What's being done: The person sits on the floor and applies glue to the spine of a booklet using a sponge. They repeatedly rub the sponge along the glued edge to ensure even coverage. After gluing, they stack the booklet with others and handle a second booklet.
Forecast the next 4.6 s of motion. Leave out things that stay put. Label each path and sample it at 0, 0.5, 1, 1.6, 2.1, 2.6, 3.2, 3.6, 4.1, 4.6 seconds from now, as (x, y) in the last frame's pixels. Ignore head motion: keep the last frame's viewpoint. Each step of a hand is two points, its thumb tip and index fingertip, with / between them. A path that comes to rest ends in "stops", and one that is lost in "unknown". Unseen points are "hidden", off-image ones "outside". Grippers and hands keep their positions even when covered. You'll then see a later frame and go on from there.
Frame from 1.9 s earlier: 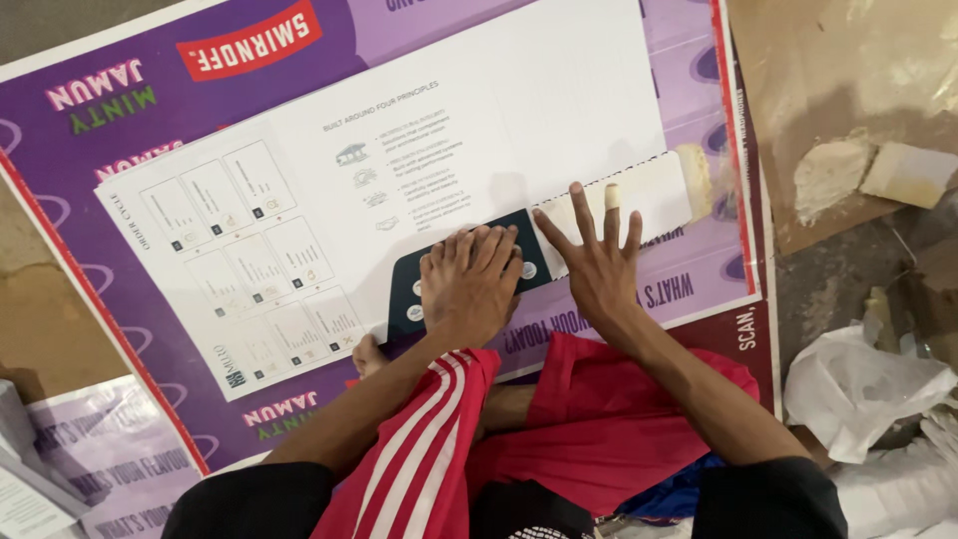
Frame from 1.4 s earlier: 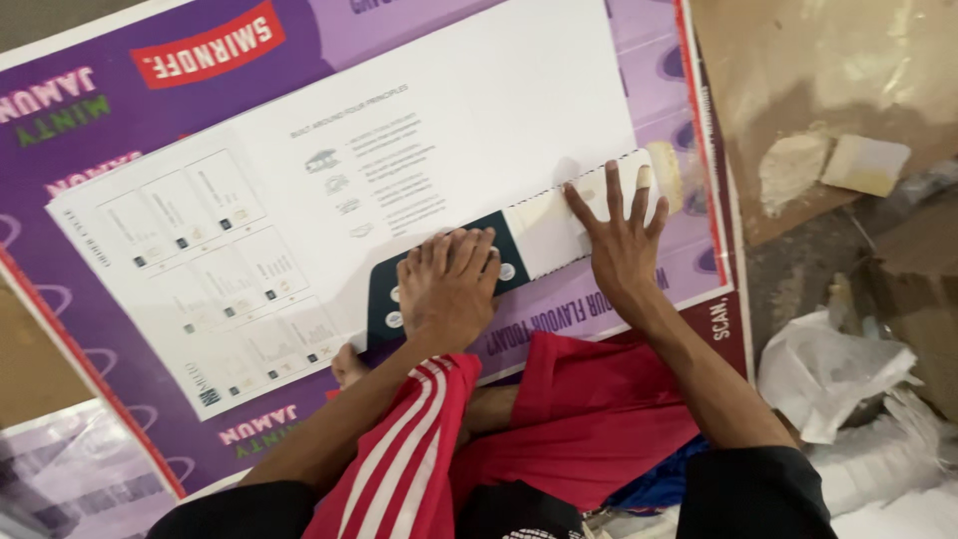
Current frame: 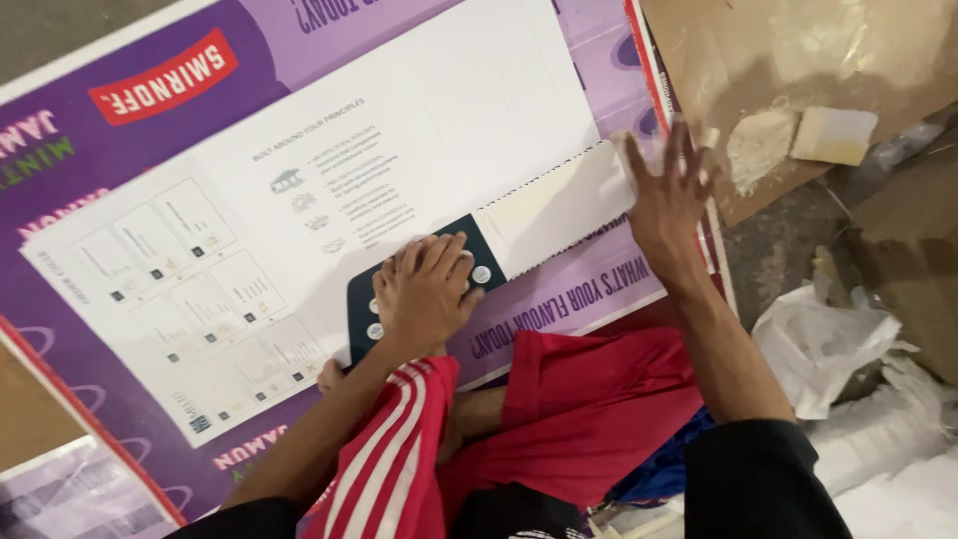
left hand: (469, 294)/(466, 253) (443, 240)/(488, 209) (482, 212)/(528, 193) (542, 174)/(580, 155) (577, 100)/(632, 93) (503, 107)/(479, 99) (436, 61)/(466, 36) (538, 58)/(579, 31) (546, 34)/(539, 18) (556, 5)/outside
right hand: (651, 195)/(627, 138) (645, 295)/(648, 233) (641, 298)/(658, 239) (639, 309)/(661, 249) (644, 312)/(664, 258) (616, 235)/(590, 182) (644, 215)/(620, 154) (649, 248)/(628, 185) (639, 214)/(608, 155) (713, 219)/(735, 167)

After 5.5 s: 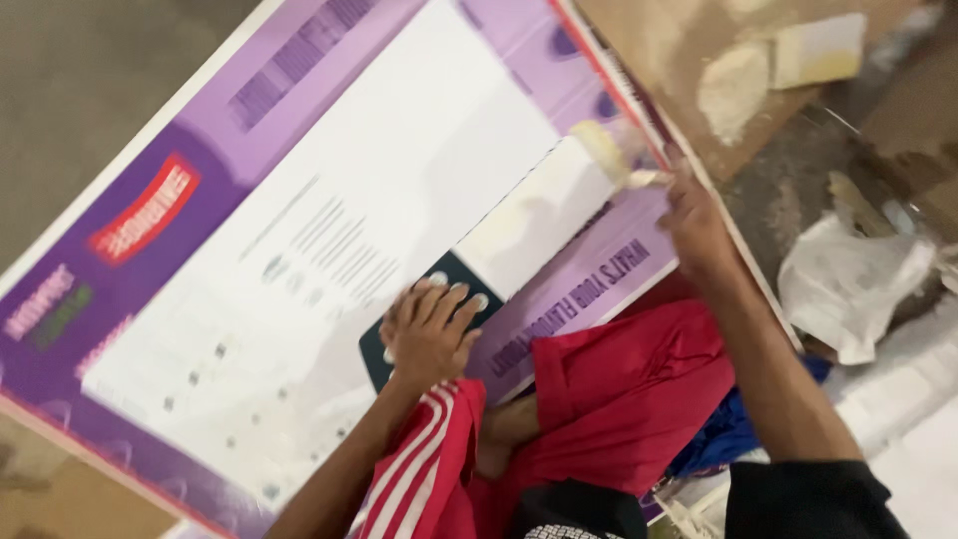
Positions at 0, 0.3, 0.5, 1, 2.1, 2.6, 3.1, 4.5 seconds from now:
left hand: (476, 328)/(478, 301) (494, 302)/(468, 279) (494, 310)/(470, 284) (489, 308)/(466, 283) (479, 312)/(462, 288) (477, 315)/(463, 289) (474, 313)/(465, 288) (471, 313)/(457, 285)
right hand: (655, 220)/(640, 181) (574, 264)/(523, 233) (581, 253)/(531, 224) (566, 268)/(509, 232) (590, 235)/(547, 191) (635, 199)/(588, 157) (611, 207)/(561, 166) (553, 262)/(488, 239)

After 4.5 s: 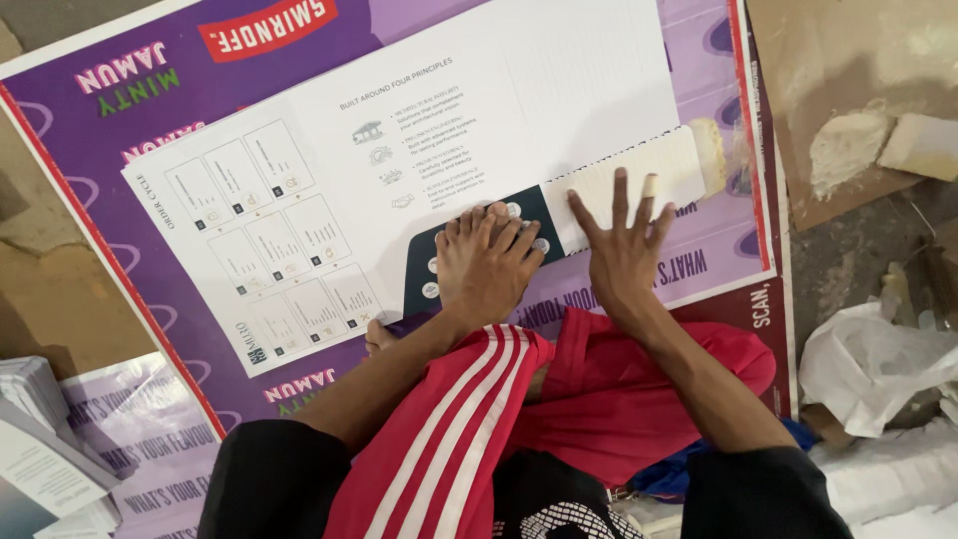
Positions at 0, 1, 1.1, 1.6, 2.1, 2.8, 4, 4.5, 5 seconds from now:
right hand: (615, 245)/(566, 196) (638, 252)/(604, 202) (647, 252)/(618, 200) (627, 231)/(596, 181) (705, 215)/(692, 167) (816, 206)/(863, 165) (620, 263)/(573, 207) (596, 262)/(555, 215) (617, 258)/(574, 208)

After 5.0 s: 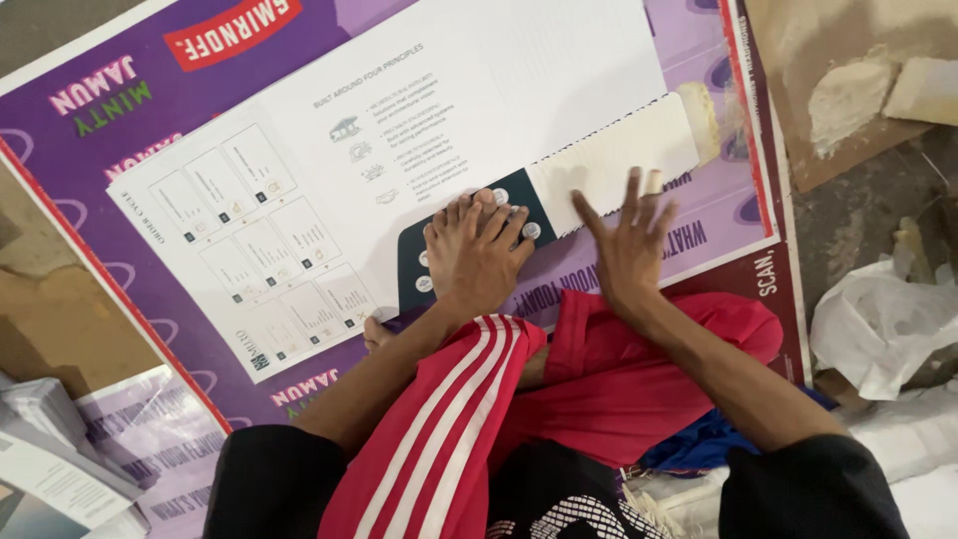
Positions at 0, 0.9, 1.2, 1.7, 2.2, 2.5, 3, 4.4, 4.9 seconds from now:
right hand: (627, 237)/(578, 187) (606, 264)/(557, 217) (608, 258)/(560, 209) (623, 249)/(584, 207) (613, 261)/(571, 215) (623, 256)/(581, 214) (634, 234)/(607, 177) (665, 233)/(646, 167) (658, 249)/(619, 192)

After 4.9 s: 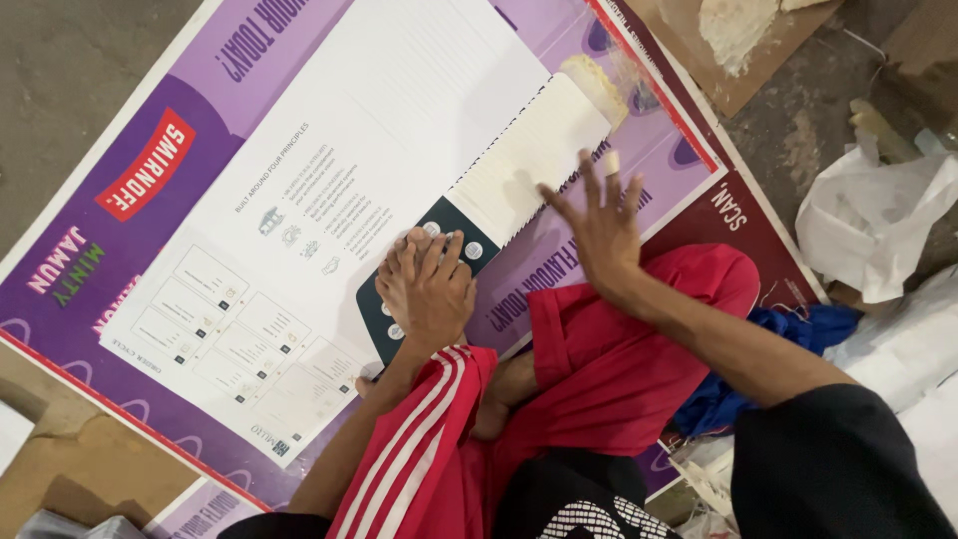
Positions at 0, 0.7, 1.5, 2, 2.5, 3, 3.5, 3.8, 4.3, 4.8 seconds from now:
left hand: (466, 277)/(461, 243) (463, 276)/(467, 268) (470, 278)/(469, 261) (470, 277)/(465, 242) (471, 278)/(465, 239) (468, 277)/(462, 241) (470, 278)/(463, 238) (466, 276)/(462, 240) stops
right hand: (602, 219)/(541, 183) (609, 191)/(577, 150) (566, 225)/(517, 190) (627, 171)/(597, 120) (627, 182)/(565, 143) (641, 152)/(604, 100) (613, 199)/(549, 163) (581, 196)/(522, 163) (618, 187)/(562, 149) (565, 222)/(505, 203)

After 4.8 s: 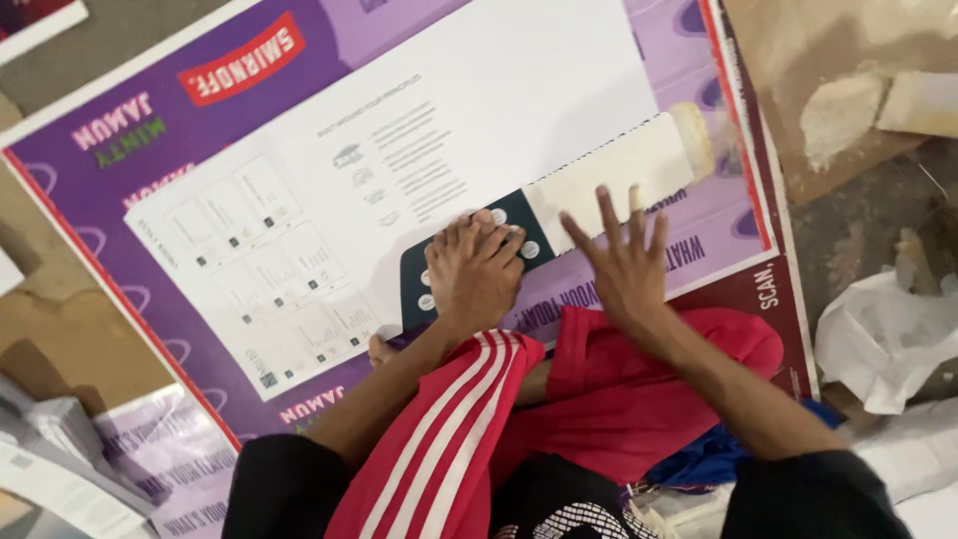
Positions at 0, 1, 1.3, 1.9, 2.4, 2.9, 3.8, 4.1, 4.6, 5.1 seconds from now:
right hand: (617, 252)/(570, 214) (614, 249)/(566, 208) (634, 248)/(585, 205) (694, 183)/(663, 128) (609, 237)/(549, 193) (652, 209)/(608, 160) (624, 227)/(560, 192) (612, 272)/(558, 239) (622, 274)/(574, 231) (609, 257)/(553, 217)

